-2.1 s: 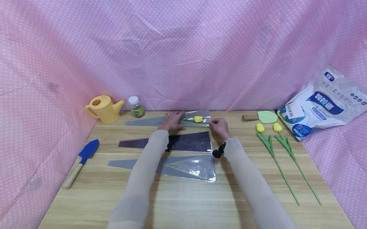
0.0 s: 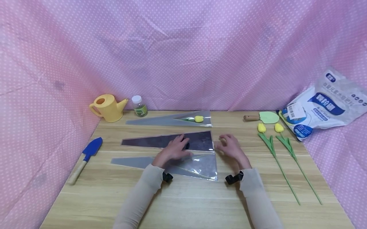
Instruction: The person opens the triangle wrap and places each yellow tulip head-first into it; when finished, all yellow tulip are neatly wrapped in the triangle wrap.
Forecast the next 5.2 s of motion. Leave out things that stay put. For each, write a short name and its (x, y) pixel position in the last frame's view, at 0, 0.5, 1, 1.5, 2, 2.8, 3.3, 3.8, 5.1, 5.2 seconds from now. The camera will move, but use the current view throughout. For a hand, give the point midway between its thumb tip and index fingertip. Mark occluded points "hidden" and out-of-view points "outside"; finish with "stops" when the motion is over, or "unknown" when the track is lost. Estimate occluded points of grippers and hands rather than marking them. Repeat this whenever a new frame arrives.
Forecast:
right hand: (217, 142) (215, 143) (212, 141) (207, 134) (209, 130) (208, 130) (208, 128) (207, 129) (205, 134) (205, 135)

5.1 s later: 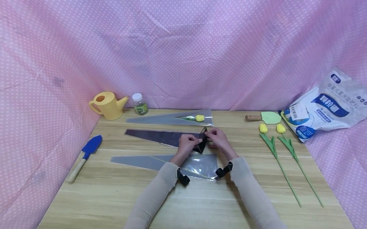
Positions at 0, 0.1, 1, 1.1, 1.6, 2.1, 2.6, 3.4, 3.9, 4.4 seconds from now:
right hand: (206, 134) (206, 135) (210, 136) (210, 136) (210, 136) (219, 130) (254, 135) (279, 154) (281, 164) (282, 165)

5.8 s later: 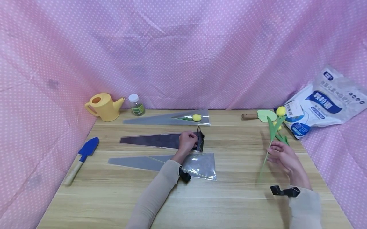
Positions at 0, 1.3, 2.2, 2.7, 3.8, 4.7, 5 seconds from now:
yellow tulip with green stem: (271, 140) (267, 130) (254, 127) (245, 127) (241, 129) (229, 130) (228, 129)
left hand: (196, 140) (196, 140) (196, 139) (196, 139) (200, 134) stops
right hand: (269, 148) (258, 134) (242, 128) (234, 128) (232, 130) (220, 131) (224, 127)

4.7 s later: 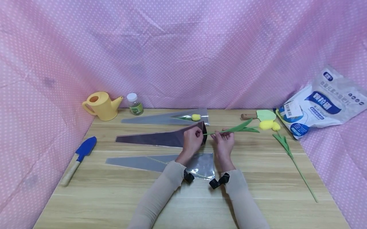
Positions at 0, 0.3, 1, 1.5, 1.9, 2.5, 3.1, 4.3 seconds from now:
yellow tulip with green stem: (229, 131) (229, 129) (227, 131) (219, 132) (217, 130) (213, 132) (207, 133) (205, 133)

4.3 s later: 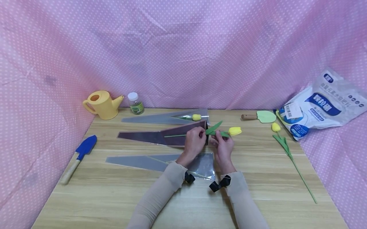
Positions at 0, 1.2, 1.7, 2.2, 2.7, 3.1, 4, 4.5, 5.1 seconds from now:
yellow tulip with green stem: (205, 133) (203, 132) (200, 133) (195, 133) (194, 133) (197, 133) (197, 133) (196, 133) (194, 135)
left hand: (204, 133) (204, 132) (205, 133) (208, 133) (209, 133) (203, 130) (192, 135) stops
right hand: (218, 131) (220, 132) (217, 131) (212, 133) (212, 133) (215, 132) (217, 132) (219, 130) (227, 127)

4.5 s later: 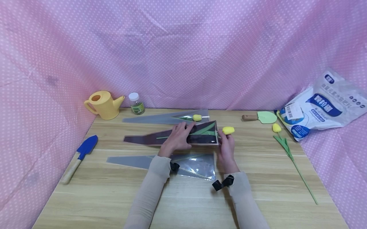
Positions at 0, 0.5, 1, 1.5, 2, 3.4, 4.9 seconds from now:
yellow tulip with green stem: (197, 134) (194, 135) (191, 135) (180, 136) (174, 136) stops
left hand: (193, 134) (192, 134) (193, 134) (192, 133) (191, 133) (188, 135) (183, 167)
right hand: (220, 130) (228, 128) (224, 130) (219, 130) (214, 131) (210, 140) (213, 168)

